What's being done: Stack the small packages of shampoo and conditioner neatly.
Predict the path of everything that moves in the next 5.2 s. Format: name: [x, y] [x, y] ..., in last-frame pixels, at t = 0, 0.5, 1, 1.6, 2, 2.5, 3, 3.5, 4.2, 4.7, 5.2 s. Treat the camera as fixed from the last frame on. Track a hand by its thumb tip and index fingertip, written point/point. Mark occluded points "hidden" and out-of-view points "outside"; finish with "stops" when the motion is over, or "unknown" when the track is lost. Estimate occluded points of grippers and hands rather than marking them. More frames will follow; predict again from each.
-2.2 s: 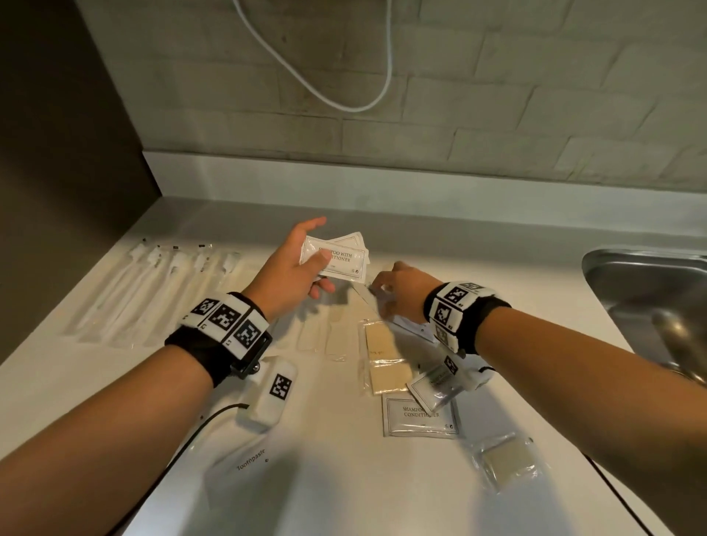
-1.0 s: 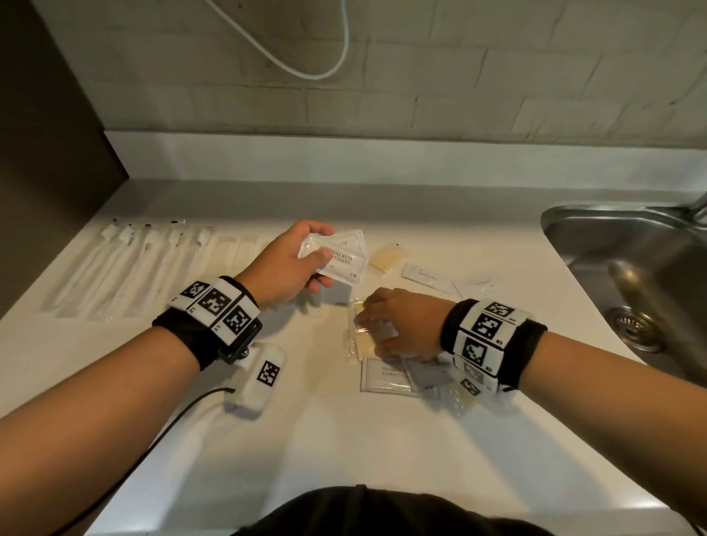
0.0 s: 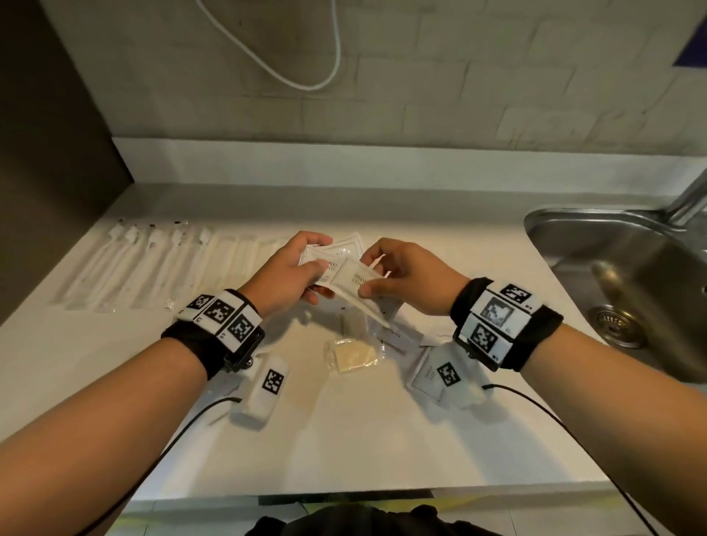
stack of white shampoo sachets: [331, 254] [327, 278] [348, 268] [377, 286] [370, 268] [348, 279] [358, 258] [303, 235] [298, 256] [318, 262] [336, 262]
white shampoo sachet: [362, 287] [349, 269] [350, 266] [375, 284] [368, 266] hidden hidden hidden hidden hidden hidden
white shampoo sachet: [424, 374] [424, 374] [424, 374] [424, 374] [412, 374] [394, 272] [369, 252] [303, 232] hidden hidden hidden
white toothpaste sachet: [395, 338] [395, 338] [395, 338] [395, 338] [395, 338] [395, 338] [395, 338] [395, 338] hidden hidden [421, 300]
white toothpaste sachet: [436, 328] [436, 328] [436, 328] [436, 328] [436, 328] [436, 328] [436, 328] [436, 328] hidden hidden [459, 336]
wrapped yellow soap: [381, 255] [381, 255] [381, 255] [381, 255] hidden hidden hidden [363, 259] [346, 299] [352, 329] [353, 330]
left hand: [323, 261]/[333, 244] [329, 248]/[335, 248] [348, 264]/[340, 238] [375, 285]/[376, 266] [366, 269]/[364, 247] [335, 262]/[349, 253] [350, 238]/[350, 230] [291, 224]/[289, 216] [287, 244]/[286, 233] [308, 248]/[309, 238] [327, 248]/[327, 238]
right hand: [360, 292]/[363, 271] [341, 255]/[346, 251] [360, 319]/[344, 233] [416, 345]/[410, 274] [424, 376]/[396, 353] [385, 267]/[379, 255] [354, 248]/[362, 238] [366, 260]/[350, 250] [343, 294]/[342, 282] [368, 333]/[369, 308] [428, 333]/[416, 286]

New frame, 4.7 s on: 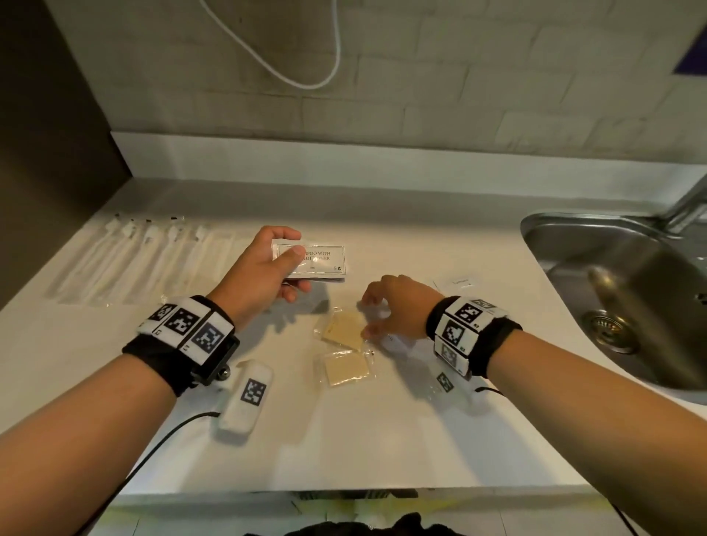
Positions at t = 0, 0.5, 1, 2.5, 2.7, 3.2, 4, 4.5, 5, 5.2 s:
stack of white shampoo sachets: [312, 261] [331, 262] [320, 270] [4, 306] [4, 306] [113, 272] [344, 248] [360, 233] [363, 215] [359, 215]
white toothpaste sachet: hidden [413, 301] [411, 311] hidden hidden [399, 314] stops
white toothpaste sachet: hidden [449, 338] [427, 344] stops
white toothpaste sachets: hidden hidden hidden [211, 363] [160, 342] [211, 335] [387, 303] [423, 320] [438, 333] [438, 333]
wrapped yellow soap: hidden hidden hidden [141, 369] [141, 369] [198, 362] [366, 359] stops
left hand: [302, 247]/[303, 237] [321, 247]/[321, 238] [312, 254]/[312, 244] [39, 294]/[30, 281] [41, 294]/[31, 278] [136, 262]/[128, 247] [335, 243]/[333, 232] [346, 230]/[345, 221] [358, 216]/[355, 210] [357, 217]/[350, 212]
right hand: [360, 333]/[363, 308] [420, 334]/[410, 287] [400, 323]/[388, 288] [212, 383]/[215, 371] [157, 351]/[170, 337] [207, 377]/[216, 348] [380, 308]/[393, 297] [424, 311]/[420, 295] [371, 242]/[367, 217] [368, 239]/[367, 223]

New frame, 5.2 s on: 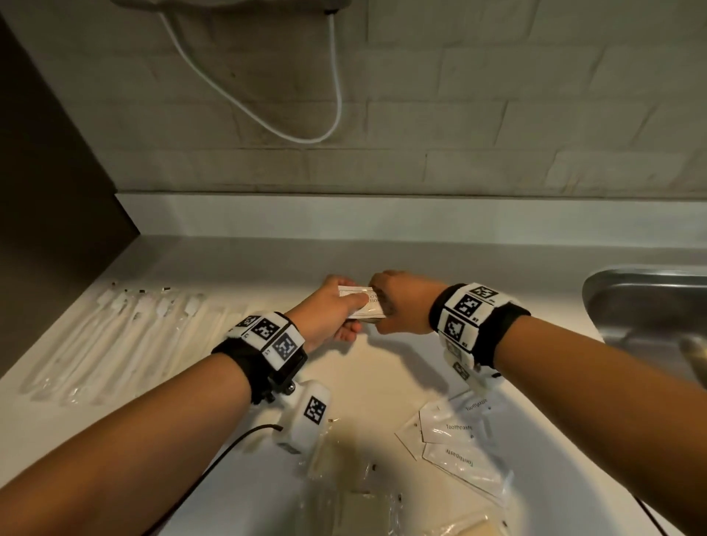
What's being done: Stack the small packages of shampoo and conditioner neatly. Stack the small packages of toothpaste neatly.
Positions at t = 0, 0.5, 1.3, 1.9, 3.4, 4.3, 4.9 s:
stack of white shampoo sachets: [361, 303] [370, 295] [375, 297] [376, 294] [392, 362] stops
white toothpaste sachet: [453, 425] [453, 425] [453, 425] [453, 425] hidden [443, 398] [402, 371]
white toothpaste sachet: [470, 404] [470, 404] [470, 404] [470, 404] hidden [447, 352] [441, 400]
white toothpaste sachets: [466, 464] [466, 464] [466, 464] [466, 464] [456, 414] [391, 356] [396, 371]
left hand: [363, 296]/[357, 286] [375, 323]/[363, 291] [361, 323]/[366, 294] [361, 322]/[362, 298] [443, 444]/[443, 404] [405, 335]/[406, 328] [438, 349]/[434, 350]
right hand: [376, 325]/[376, 302] [377, 324]/[377, 298] [390, 330]/[388, 297] [391, 326]/[390, 298] [472, 426]/[485, 416] [447, 385]/[463, 357] [420, 374]/[436, 342]

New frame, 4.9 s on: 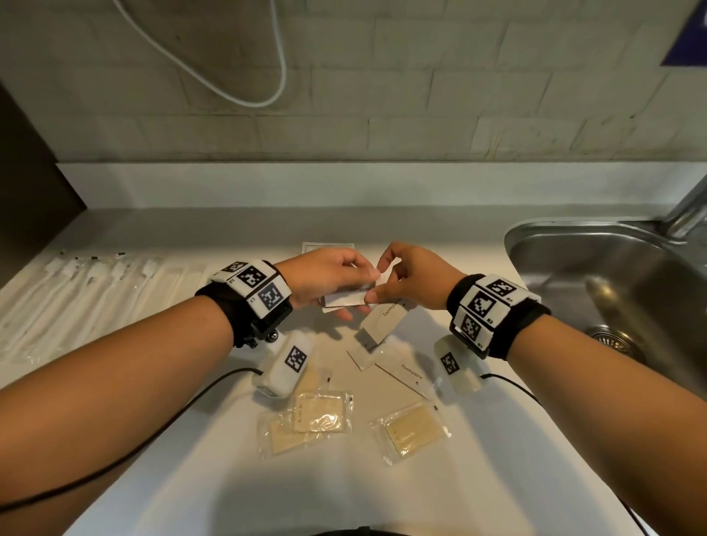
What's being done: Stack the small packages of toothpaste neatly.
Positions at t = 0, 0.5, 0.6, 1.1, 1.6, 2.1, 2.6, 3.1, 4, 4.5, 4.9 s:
white toothpaste sachet: [365, 354] [365, 354] [365, 354] [365, 354] [366, 345] [366, 263] [347, 270] hidden hidden hidden hidden
white toothpaste sachet: [407, 374] [407, 374] [407, 374] [407, 374] [407, 374] [407, 374] [405, 371] [374, 322] [356, 307] hidden hidden
white toothpaste sachet: [383, 320] [362, 299] [363, 300] hidden hidden hidden hidden hidden hidden hidden hidden
white toothpaste sachets: [345, 298] [355, 301] [356, 302] [337, 305] [334, 301] [331, 282] [345, 271] [338, 293] [353, 308] [361, 308] [361, 311]
left hand: [377, 274]/[376, 279] [378, 265]/[392, 282] [386, 254]/[399, 280] [353, 295]/[354, 301] [344, 286]/[355, 286] [344, 237]/[361, 270] [357, 263]/[361, 255] [354, 245]/[367, 286] [365, 321]/[360, 300] [355, 316]/[358, 305] [347, 319]/[344, 308]
right hand: [364, 297]/[378, 273] [360, 285]/[378, 262] [359, 284]/[383, 264] [387, 373]/[375, 324] [373, 338]/[381, 330] [376, 267]/[383, 244] [388, 372]/[412, 350] [369, 333]/[368, 306] [364, 310]/[364, 294] [367, 316]/[366, 304] [368, 321]/[366, 306]

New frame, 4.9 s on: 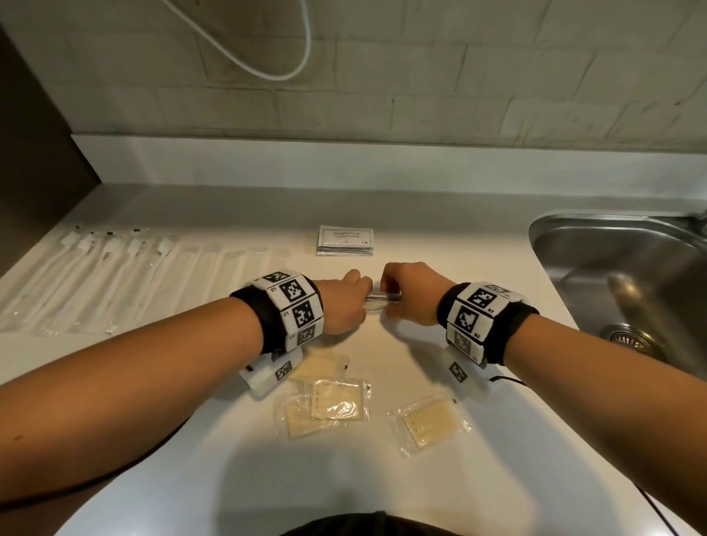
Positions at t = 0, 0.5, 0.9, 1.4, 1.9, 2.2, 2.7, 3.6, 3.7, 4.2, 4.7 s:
white toothpaste sachets: [379, 298] [372, 300] [342, 286] [343, 286] [344, 284] [344, 281] [345, 272] stops
left hand: [366, 307]/[362, 295] [353, 294]/[348, 298] [333, 280]/[331, 274] [335, 300]/[336, 272] [334, 298]/[328, 283] [334, 299]/[333, 277] [335, 289]/[330, 267] [333, 288]/[333, 264] [333, 288]/[333, 262] [332, 284]/[334, 255] [321, 335]/[321, 305]
right hand: [387, 309]/[385, 294] [373, 300]/[376, 295] [347, 290]/[358, 277] [349, 287]/[356, 281] [348, 313]/[346, 283] [354, 302]/[353, 280] [355, 294]/[358, 275] [354, 293]/[359, 273] [353, 293]/[358, 272] [356, 294]/[353, 265] [337, 365]/[335, 325]

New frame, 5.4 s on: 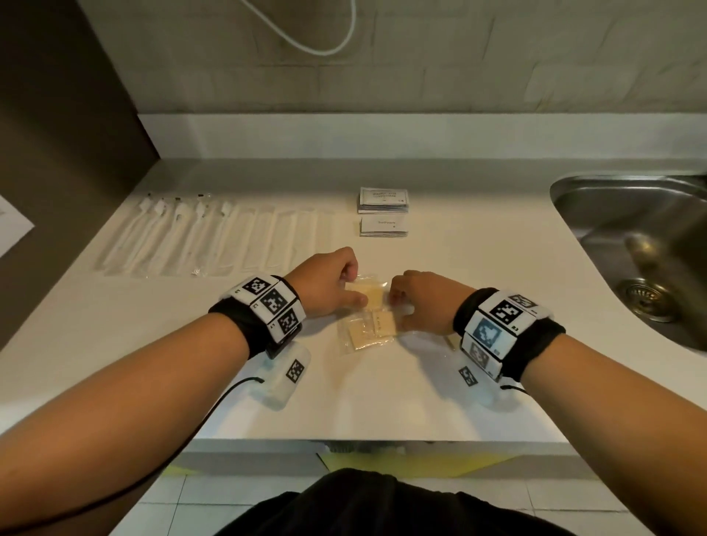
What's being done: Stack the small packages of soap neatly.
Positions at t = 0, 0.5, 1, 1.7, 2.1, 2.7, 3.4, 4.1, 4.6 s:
wrapped yellow soap: [365, 294] [345, 261] [336, 257] [316, 262] [336, 263] [333, 259] [352, 260] [381, 279] [395, 288]
wrapped yellow soap: [384, 322] [363, 272] [346, 256] [316, 262] [336, 263] [333, 260] hidden hidden hidden
wrapped yellow soap: [362, 333] [362, 333] [362, 333] [363, 338] [380, 328] [394, 320] [378, 261] [381, 279] [395, 288]
wrapped yellow soap: hidden [365, 298] [365, 298] [365, 298] [382, 322] [395, 316] [378, 261] [381, 279] [394, 288]
wrapped yellow soap: [454, 344] [454, 344] [454, 344] [454, 344] [454, 344] [454, 344] [454, 344] [454, 344] [429, 333]
left hand: [368, 300]/[353, 280] [331, 244]/[345, 248] [324, 254]/[329, 240] [302, 266]/[310, 226] [322, 266]/[324, 227] [317, 264]/[322, 231] [345, 266]/[360, 241] [373, 272]/[373, 248] [385, 281]/[396, 260]
right hand: [395, 324]/[393, 306] [373, 262]/[362, 257] [336, 253]/[342, 241] [375, 342]/[373, 332] [391, 324]/[384, 312] [403, 315]/[368, 300] [384, 264]/[385, 248] [471, 325]/[450, 298] [446, 334]/[441, 321]

